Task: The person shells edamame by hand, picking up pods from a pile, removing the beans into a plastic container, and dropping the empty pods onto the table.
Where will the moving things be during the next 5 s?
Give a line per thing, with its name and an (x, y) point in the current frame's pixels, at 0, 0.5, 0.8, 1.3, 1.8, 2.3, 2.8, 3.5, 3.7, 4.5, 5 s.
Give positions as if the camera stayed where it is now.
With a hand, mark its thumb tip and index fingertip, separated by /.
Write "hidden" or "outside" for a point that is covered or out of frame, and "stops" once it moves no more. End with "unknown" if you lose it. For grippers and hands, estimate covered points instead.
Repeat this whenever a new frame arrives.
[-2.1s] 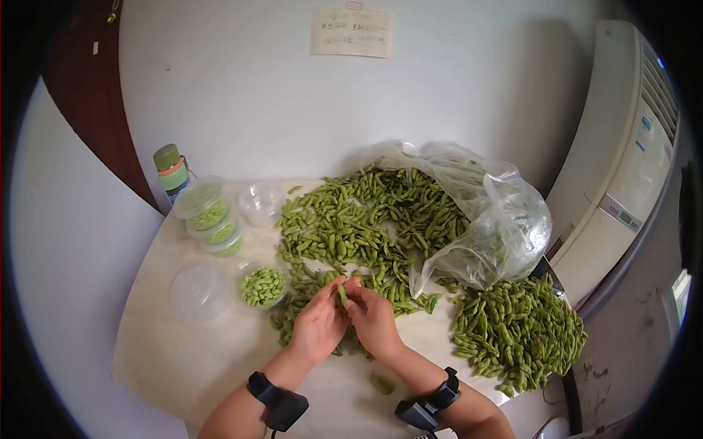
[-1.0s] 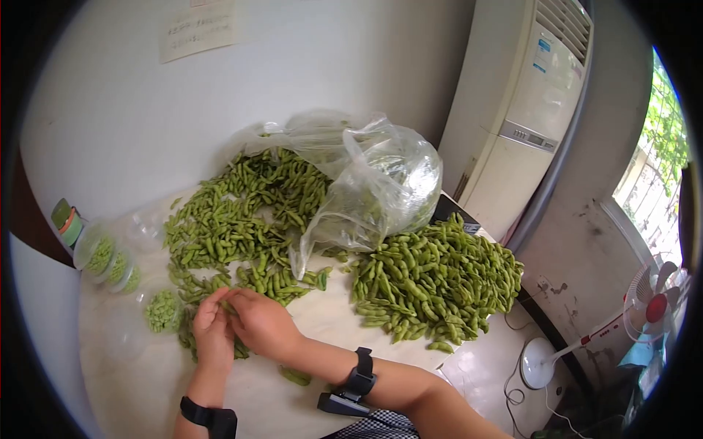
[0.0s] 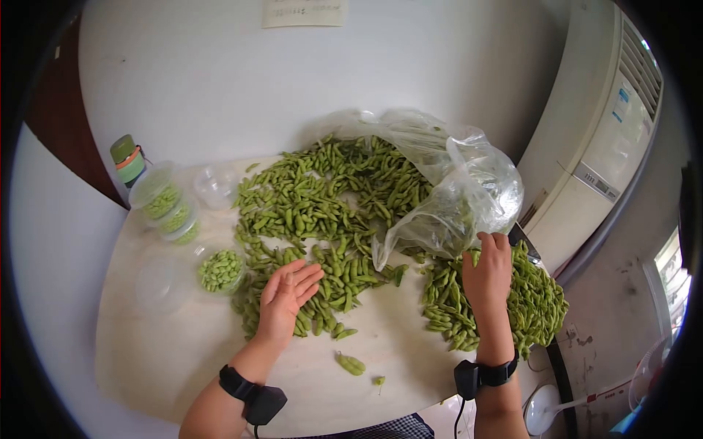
green edamame pod: (345, 334) (345, 334) (337, 337) (347, 331) (349, 304) (352, 302) (359, 307) (366, 308) (366, 309) (363, 309) (347, 305)
left hand: (287, 273)/(303, 261) (289, 273)/(306, 265) (296, 277)/(312, 272) (314, 287)/(322, 280) (343, 315)/(342, 303) (336, 310)/(331, 305) (341, 315)/(337, 312) (342, 320)/(337, 319) (342, 318)/(337, 317) (343, 317)/(338, 316) (336, 311)/(329, 307)
right hand: (470, 256)/(480, 240) (352, 327)/(352, 319) (347, 343)/(350, 336) (348, 333)/(355, 328) (347, 310)/(349, 310) (344, 306)/(344, 323) (349, 314)/(351, 322) (350, 317)/(353, 321) (349, 321)/(343, 326) (352, 313)/(348, 315) (346, 318)/(349, 318)

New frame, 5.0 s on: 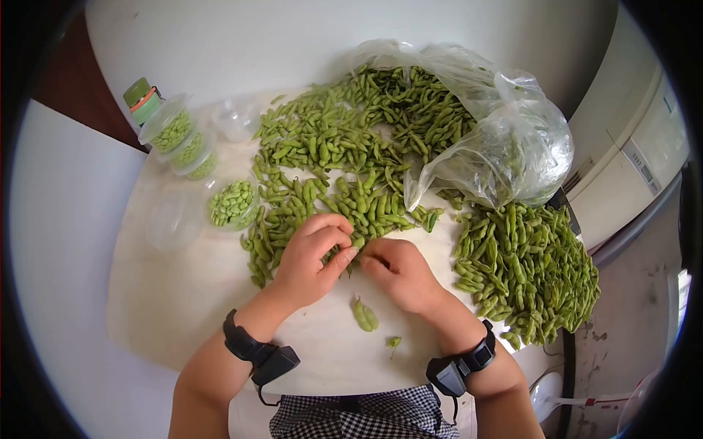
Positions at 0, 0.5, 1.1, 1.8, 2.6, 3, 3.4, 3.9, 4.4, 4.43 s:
plump green edamame pod: (365, 315) (361, 311) hidden hidden (370, 255) (370, 254) (369, 251) (365, 253) (369, 255) (371, 257)
left hand: (353, 253)/(346, 248) (344, 244)/(336, 240) (373, 281)/(367, 278) (361, 261)/(361, 252) (365, 267)/(358, 260) (357, 249)/(360, 255) (359, 258)/(366, 255) (355, 263)/(360, 248) (355, 263)/(361, 249) (358, 268)/(366, 254)
right hand: (364, 263)/(369, 264) (366, 323)/(373, 309) (381, 250)/(387, 236) (371, 249)/(371, 251) (374, 257)/(371, 262) (377, 260)/(371, 265) (364, 249)/(358, 256) (369, 260)/(365, 252) (397, 243)/(386, 237) (400, 238)/(391, 233)

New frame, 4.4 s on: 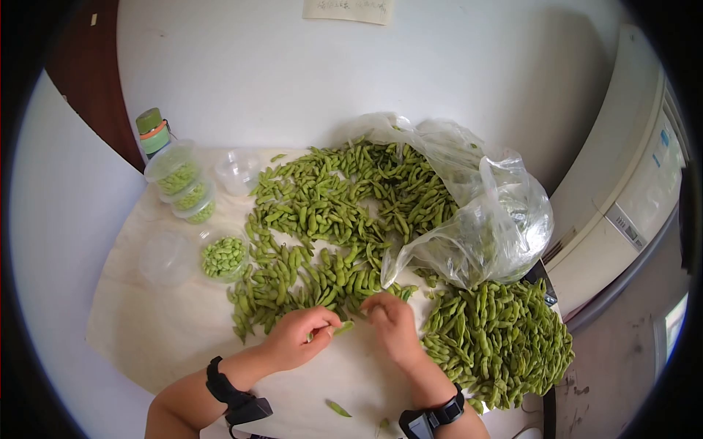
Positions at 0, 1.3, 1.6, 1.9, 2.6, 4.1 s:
right hand: (372, 312)/(364, 307) (340, 324)/(338, 331) (342, 322)/(339, 336) (343, 327)/(347, 341) (348, 329)/(358, 338) (347, 332)/(344, 331)

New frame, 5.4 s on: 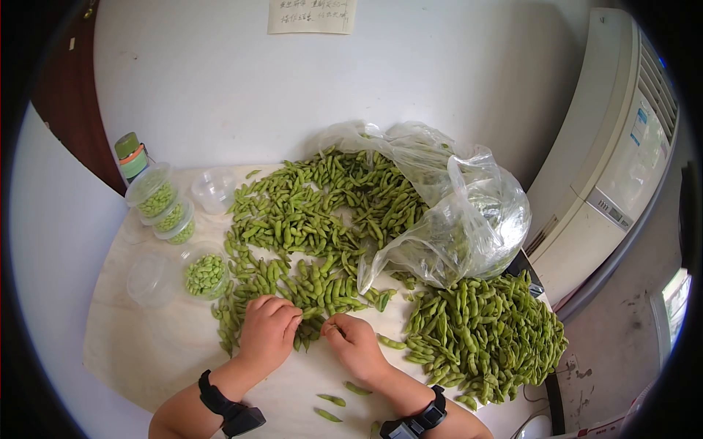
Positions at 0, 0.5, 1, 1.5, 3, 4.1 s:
left hand: (298, 321)/(299, 315) (297, 320)/(298, 315) (298, 321)/(300, 315) (306, 330)/(307, 318) (311, 331)/(309, 322) (312, 331)/(311, 323)

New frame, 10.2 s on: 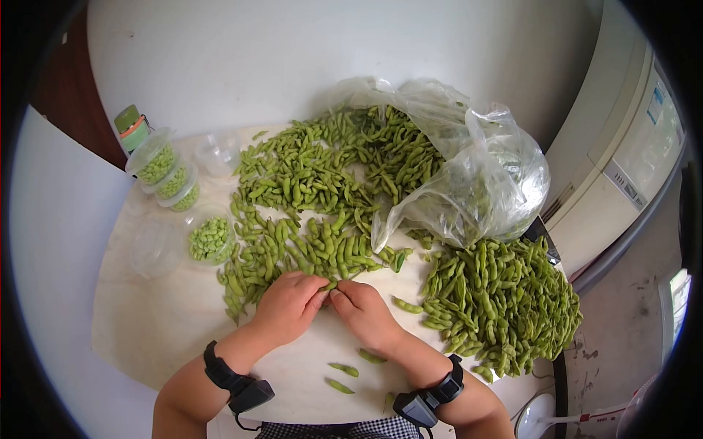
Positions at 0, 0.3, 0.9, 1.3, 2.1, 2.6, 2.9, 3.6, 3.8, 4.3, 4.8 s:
green edamame pod: (330, 286) (331, 287) (330, 296) (334, 293) (335, 301) (339, 293) (339, 293) (333, 292) (336, 289) (333, 288) (317, 265)
left hand: (323, 296)/(322, 284) (321, 297)/(324, 287) (330, 307)/(328, 291) (331, 305)/(327, 296) (327, 301)/(329, 300) (334, 309)/(329, 297) (331, 307)/(324, 298) (323, 292)/(328, 293) (319, 293)/(324, 288) (321, 289)/(323, 289) (309, 275)/(314, 258)
right hand: (334, 295)/(338, 303) (331, 293)/(330, 306) (336, 298)/(337, 306) (336, 298)/(332, 303) (337, 303)/(330, 310) (346, 294)/(348, 305) (340, 298)/(339, 309) (336, 295)/(331, 302) (327, 296)/(324, 300) (339, 292)/(326, 288) (332, 288)/(325, 302)

